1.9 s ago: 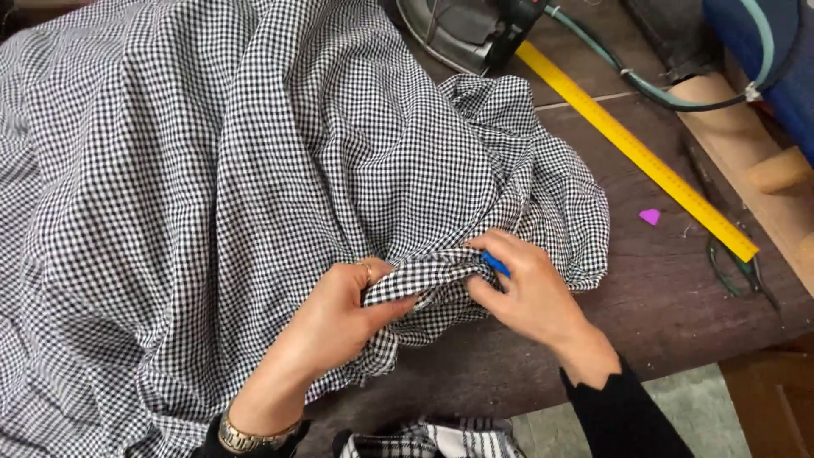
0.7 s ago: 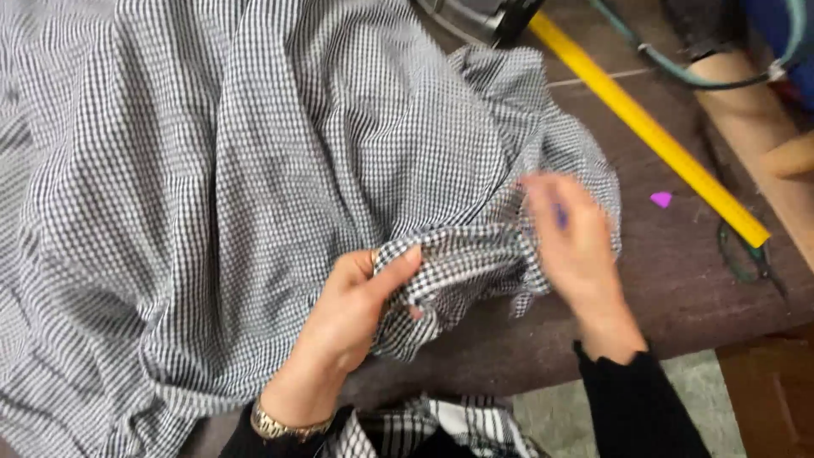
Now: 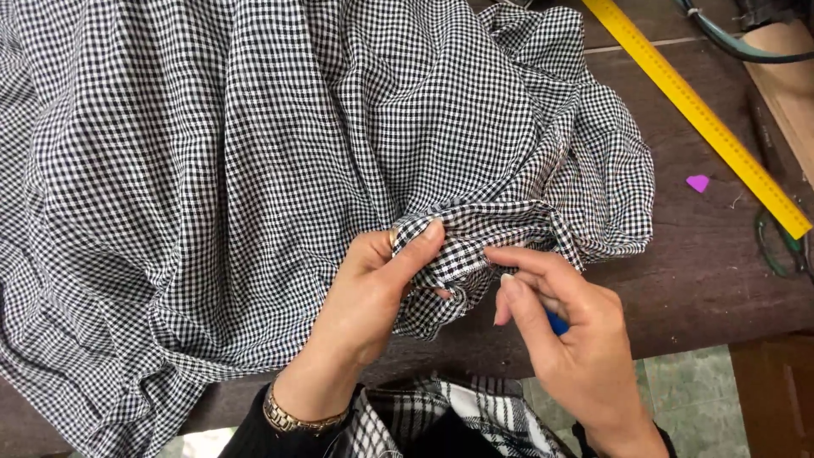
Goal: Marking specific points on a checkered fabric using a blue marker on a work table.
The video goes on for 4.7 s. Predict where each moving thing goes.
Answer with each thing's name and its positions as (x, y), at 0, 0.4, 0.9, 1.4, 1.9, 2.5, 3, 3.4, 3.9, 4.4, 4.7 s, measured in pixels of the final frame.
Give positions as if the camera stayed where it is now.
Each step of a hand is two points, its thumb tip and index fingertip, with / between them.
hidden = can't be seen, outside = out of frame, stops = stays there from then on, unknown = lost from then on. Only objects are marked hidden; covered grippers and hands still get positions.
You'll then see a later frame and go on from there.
blue seam ripper: (549, 317) (551, 315) (547, 316) (540, 311) (525, 299) (548, 308) (542, 309) stops
left hand: (443, 229)/(461, 272) (445, 228)/(459, 266) (441, 228)/(460, 261) (441, 228)/(459, 261) (459, 245)/(465, 251) (448, 237)/(461, 252) stops
right hand: (508, 287)/(490, 255) (507, 287)/(492, 253) (501, 288)/(490, 255) (498, 283)/(488, 253) (487, 271)/(477, 248) (504, 278)/(489, 251) (497, 281)/(486, 249) stops

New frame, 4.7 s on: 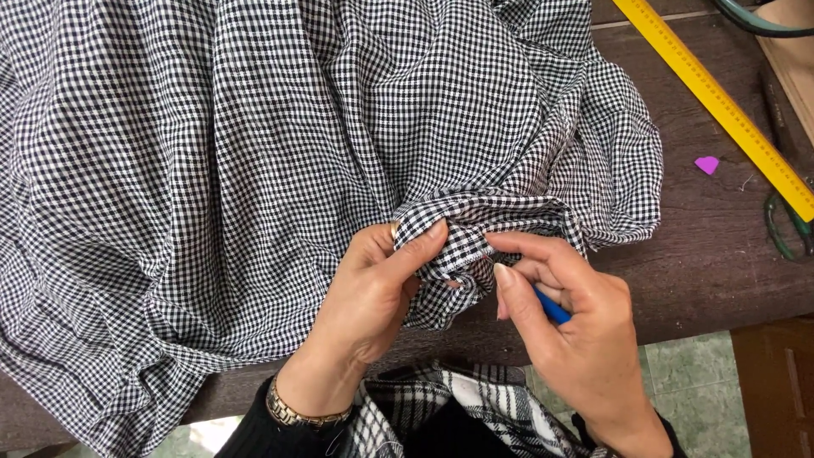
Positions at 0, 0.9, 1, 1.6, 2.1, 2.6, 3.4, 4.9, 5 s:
blue seam ripper: (548, 305) (546, 304) (543, 303) (536, 301) (530, 296) (529, 294) (516, 283) (540, 252) (536, 247)
left hand: (447, 230)/(461, 246) (446, 230)/(462, 246) (451, 232)/(470, 235) (464, 243)/(472, 241) (465, 241)/(466, 244) (467, 245)/(467, 253) (467, 253)/(446, 276) (444, 226)/(470, 257) (443, 223)/(439, 275)
right hand: (499, 275)/(488, 241) (497, 272)/(487, 242) (494, 272)/(488, 240) (489, 269)/(488, 242) (487, 268)/(490, 242) (487, 270)/(493, 246) (512, 260)/(476, 239) (477, 262)/(477, 231) (471, 243)/(473, 231)

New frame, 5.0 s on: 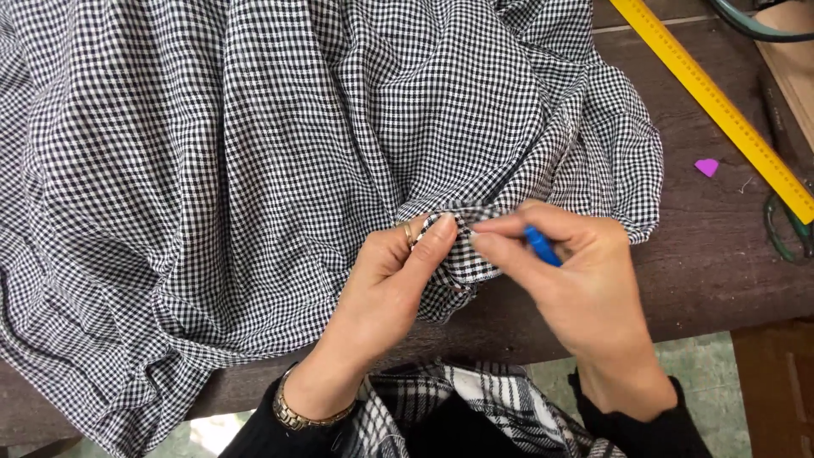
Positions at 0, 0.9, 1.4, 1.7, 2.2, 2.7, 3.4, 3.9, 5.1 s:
blue seam ripper: (541, 246) (500, 238) (523, 234) (525, 229) (525, 236) (504, 186) (556, 287) (554, 286) (541, 286)
left hand: (450, 222)/(445, 272) (421, 207)/(443, 235) (457, 233)/(465, 244) (458, 257)/(461, 251) (447, 255)/(453, 261) (475, 259)/(468, 258) (459, 229)/(460, 255) (461, 230)/(470, 245) (459, 231)/(472, 240)
right hand: (476, 241)/(478, 230) (471, 230)/(471, 233) (483, 225)/(490, 234) (487, 220)/(497, 235) (485, 234)/(482, 238) (463, 174)/(462, 184) (504, 260)/(487, 228) (502, 260)/(485, 227) (498, 252)/(486, 224)

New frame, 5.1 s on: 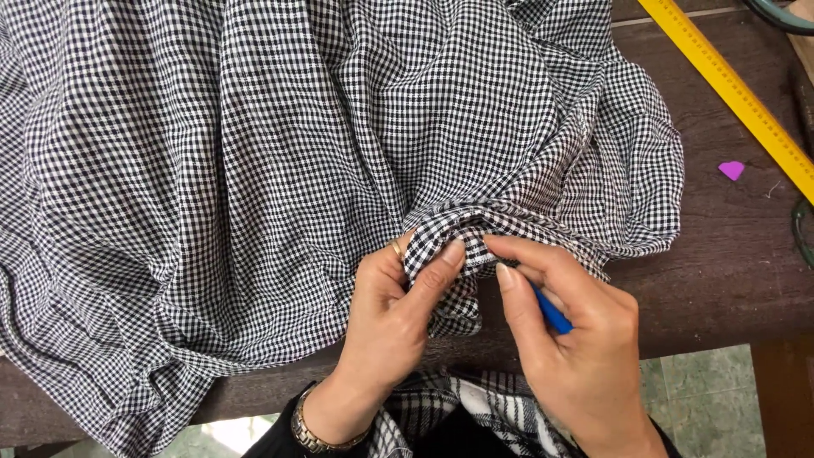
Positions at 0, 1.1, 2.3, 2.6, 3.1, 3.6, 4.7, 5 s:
left hand: (463, 250)/(476, 260) (463, 253)/(474, 264) (463, 246)/(476, 249) (458, 247)/(472, 262) (463, 253)/(478, 247) (461, 250)/(474, 253) (469, 264)/(473, 265) (473, 270)/(477, 264)
right hand: (504, 272)/(492, 242) (506, 283)/(491, 250) (499, 277)/(491, 248) (498, 279)/(485, 245) (499, 281)/(487, 247) (499, 280)/(489, 249) (497, 287)/(482, 254) (503, 289)/(485, 258)

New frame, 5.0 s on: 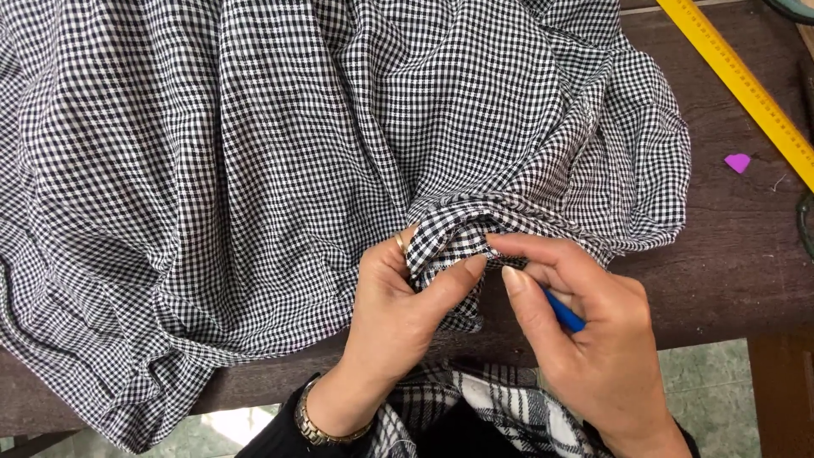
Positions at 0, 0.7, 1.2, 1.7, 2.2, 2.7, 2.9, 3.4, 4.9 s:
left hand: (480, 258)/(483, 252) (480, 260)/(484, 254) (480, 259)/(482, 257) (480, 257)/(484, 258) (482, 259)/(477, 268) (479, 258)/(479, 262) (474, 245)/(470, 267) (471, 246)/(457, 282) (475, 247)/(473, 273)

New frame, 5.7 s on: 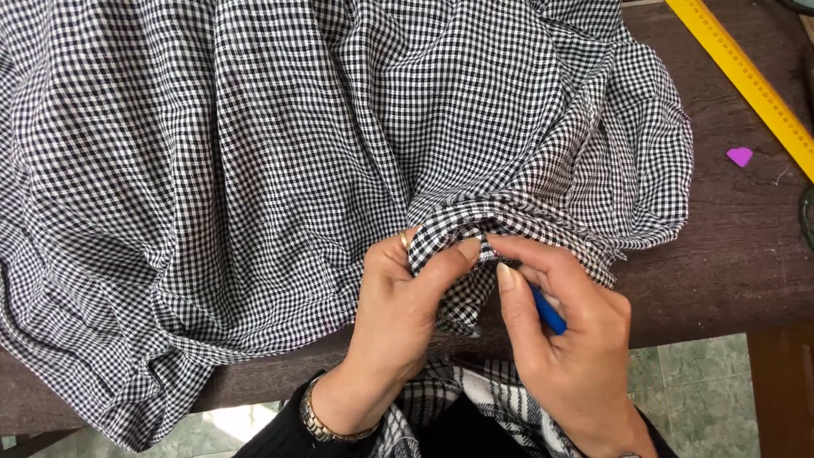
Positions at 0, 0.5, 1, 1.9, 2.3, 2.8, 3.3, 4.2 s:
blue seam ripper: (547, 310) (544, 304) (563, 314) (590, 323) (548, 273) (578, 276) (613, 240) (570, 313)
left hand: (475, 242)/(479, 256) (482, 247)/(469, 276) (493, 263)/(496, 261) (494, 262)/(495, 253) (496, 268)/(501, 264) (466, 241)/(469, 266) (435, 243)/(450, 247) (426, 244)/(447, 275)
right hand: (505, 272)/(496, 241) (504, 268)/(499, 241) (520, 271)/(502, 238) (533, 279)/(514, 239) (484, 261)/(489, 239) (515, 273)/(528, 266) (571, 222)/(574, 233) (511, 284)/(486, 248)

